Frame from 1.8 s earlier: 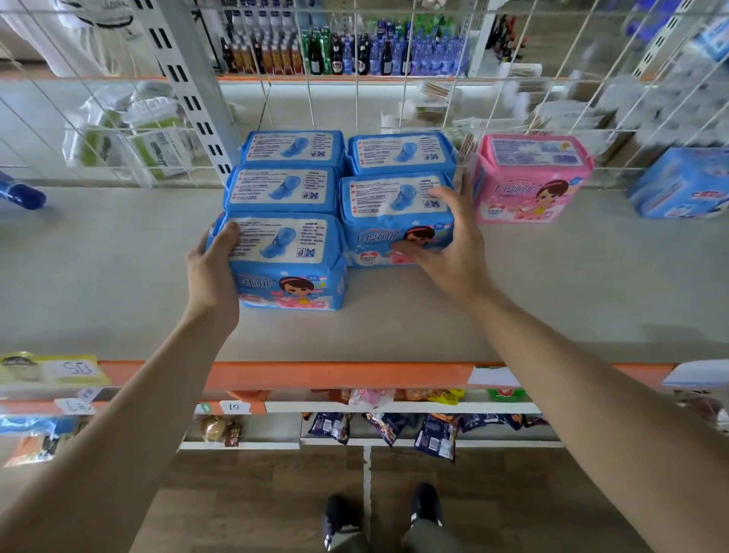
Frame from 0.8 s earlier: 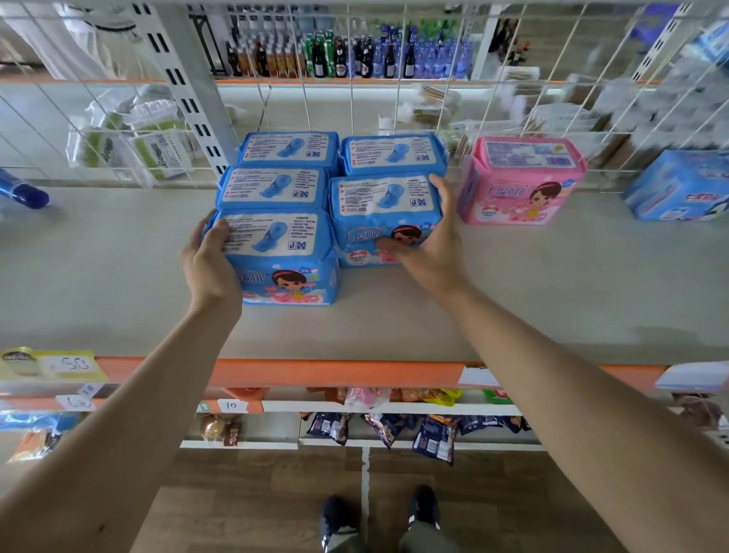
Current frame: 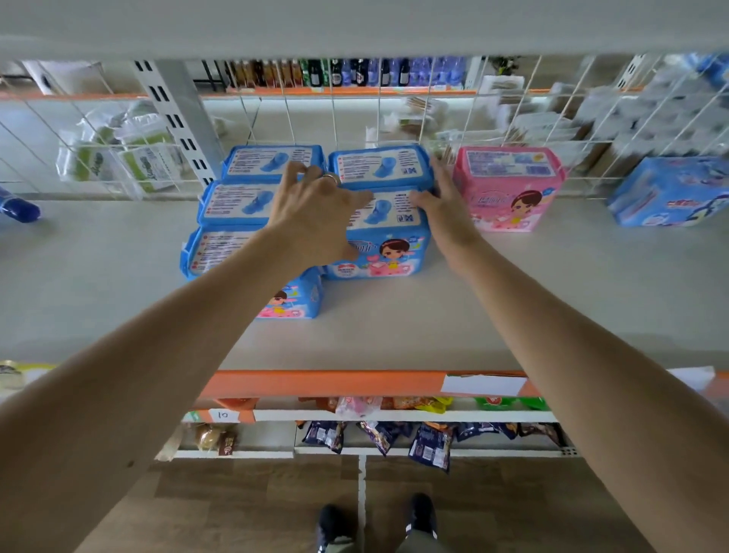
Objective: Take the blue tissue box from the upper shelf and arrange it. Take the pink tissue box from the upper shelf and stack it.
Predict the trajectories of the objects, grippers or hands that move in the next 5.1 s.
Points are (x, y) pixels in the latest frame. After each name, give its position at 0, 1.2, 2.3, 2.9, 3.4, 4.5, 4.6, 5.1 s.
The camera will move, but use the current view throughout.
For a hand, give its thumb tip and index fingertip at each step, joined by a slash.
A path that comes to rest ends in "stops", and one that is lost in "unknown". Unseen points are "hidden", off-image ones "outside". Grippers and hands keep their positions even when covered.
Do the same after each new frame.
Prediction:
blue tissue pack with cartoon girl: (378, 231) (381, 224) (393, 233) stops
left hand: (366, 251)/(370, 191) (372, 236)/(357, 188) (521, 397)/(459, 274) unknown
right hand: (406, 195)/(423, 162) (430, 179)/(402, 184) (651, 394)/(651, 220) unknown

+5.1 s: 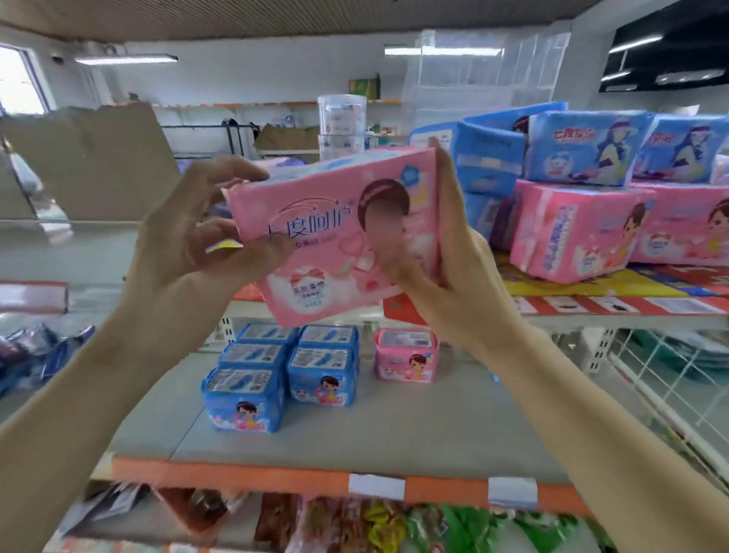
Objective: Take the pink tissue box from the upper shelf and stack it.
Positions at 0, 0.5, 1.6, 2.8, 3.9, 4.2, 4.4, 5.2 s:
pink tissue pack with cartoon girl: (339, 234) (489, 359) (528, 509) (410, 392) (413, 378) (418, 378) (418, 375) (425, 379)
left hand: (285, 246)/(263, 178) (459, 407)/(418, 321) (537, 534)/(481, 453) (391, 404)/(385, 373) (399, 398)/(389, 365) (407, 394)/(395, 362) (405, 388)/(393, 361) (398, 396)/(391, 368)
right hand: (385, 242)/(437, 146) (569, 406)/(665, 311) (611, 518)/(600, 454) (429, 406)/(439, 370) (425, 394)/(434, 357) (431, 396)/(443, 355) (432, 393)/(443, 352) (426, 396)/(462, 361)

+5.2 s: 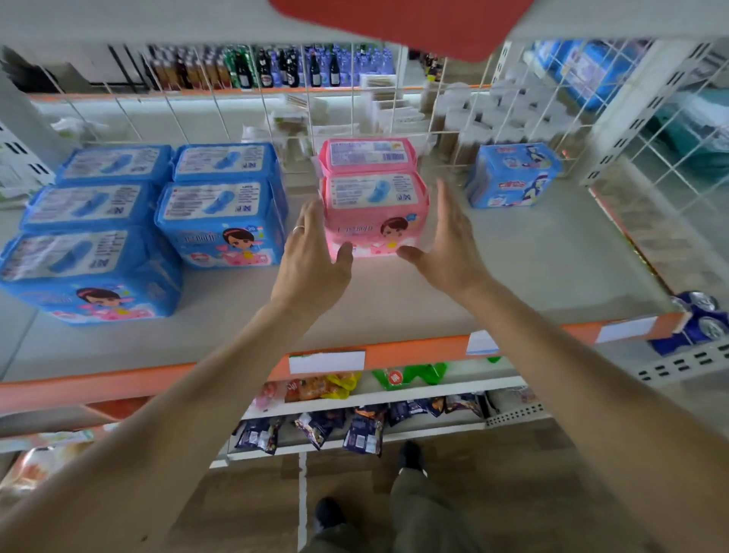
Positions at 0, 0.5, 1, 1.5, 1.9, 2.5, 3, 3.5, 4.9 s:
pink tissue pack with cartoon girl: outside outside outside outside outside outside outside outside (556, 254)
left hand: (346, 243)/(332, 202) (378, 313)/(356, 252) (604, 502)/(544, 365) unknown
right hand: (389, 237)/(440, 181) (401, 317)/(433, 225) (672, 511)/(664, 319) unknown

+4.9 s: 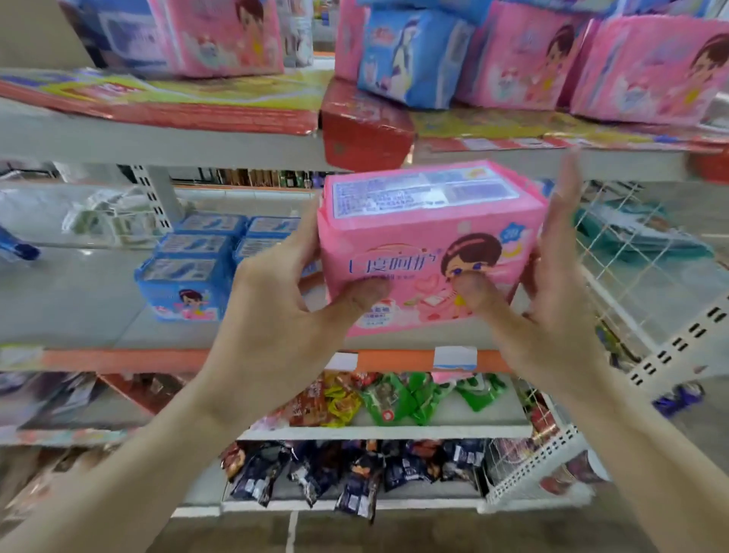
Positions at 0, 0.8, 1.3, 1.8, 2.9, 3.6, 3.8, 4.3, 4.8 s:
pink tissue pack with cartoon girl: (427, 247) (372, 304) (381, 290) (375, 290) (372, 287) (373, 294) stops
left hand: (394, 284)/(373, 214) (349, 317)/(340, 276) (362, 302)/(352, 263) (354, 303)/(345, 266) (351, 298)/(338, 280) (357, 304)/(328, 271) (354, 308)/(334, 275) (348, 319)/(339, 278) (435, 387)/(411, 324)
right hand: (459, 265)/(547, 173) (391, 317)/(401, 271) (395, 297)/(405, 265) (384, 297)/(396, 274) (386, 305)/(395, 273) (384, 304)/(425, 267) (381, 309)/(410, 268) (385, 323)/(411, 271) (454, 378)/(460, 304)

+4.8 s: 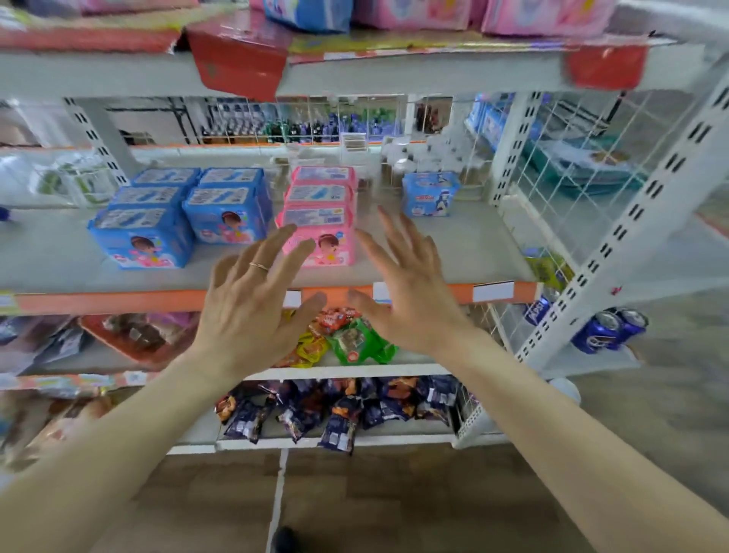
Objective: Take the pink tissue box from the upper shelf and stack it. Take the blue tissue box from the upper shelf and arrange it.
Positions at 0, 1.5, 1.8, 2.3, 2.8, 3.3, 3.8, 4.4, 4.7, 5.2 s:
small blue tissue pack with red lettering: hidden outside outside outside outside outside outside outside outside (385, 84)
left hand: (322, 294)/(308, 243) (300, 77)/outside (309, 16)/outside outside outside outside outside outside outside (329, 103)/(288, 35)
right hand: (345, 289)/(354, 223) (355, 89)/outside (367, 45)/outside (415, 5)/outside outside outside outside outside outside (442, 119)/(485, 37)

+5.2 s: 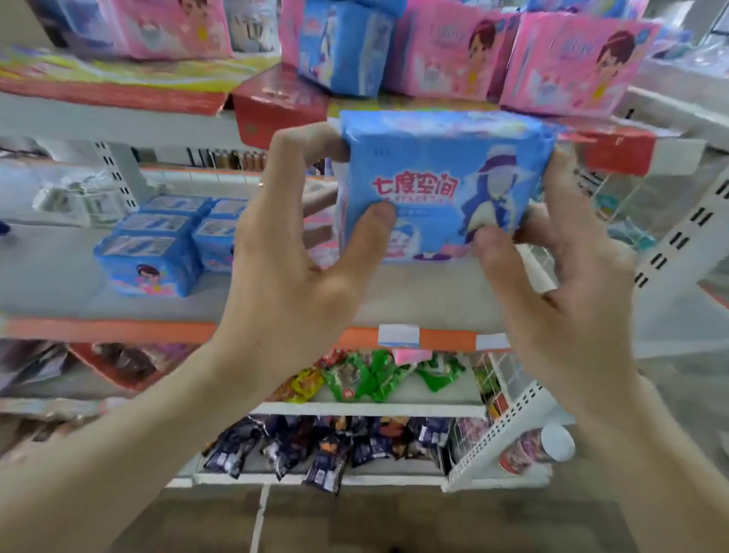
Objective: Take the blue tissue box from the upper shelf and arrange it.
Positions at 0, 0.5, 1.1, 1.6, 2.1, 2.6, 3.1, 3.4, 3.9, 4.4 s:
small blue tissue pack with red lettering: (439, 186) (441, 306) (468, 297) (437, 273) (438, 261) (436, 257) stops
left hand: (385, 198)/(360, 147) (409, 325)/(393, 293) (467, 297)/(448, 274) (427, 276)/(413, 253) (428, 265)/(417, 245) (425, 257)/(416, 240) (432, 276)/(418, 255) (443, 299)/(431, 263) (386, 315)/(382, 266) (241, 292)/(241, 212)
right hand: (488, 219)/(527, 144) (494, 334)/(514, 282) (508, 305)/(520, 278) (461, 280)/(487, 253) (455, 265)/(460, 248) (454, 261)/(458, 247) (455, 270)/(472, 250) (452, 290)/(466, 256) (427, 308)/(439, 261) (285, 294)/(324, 222)

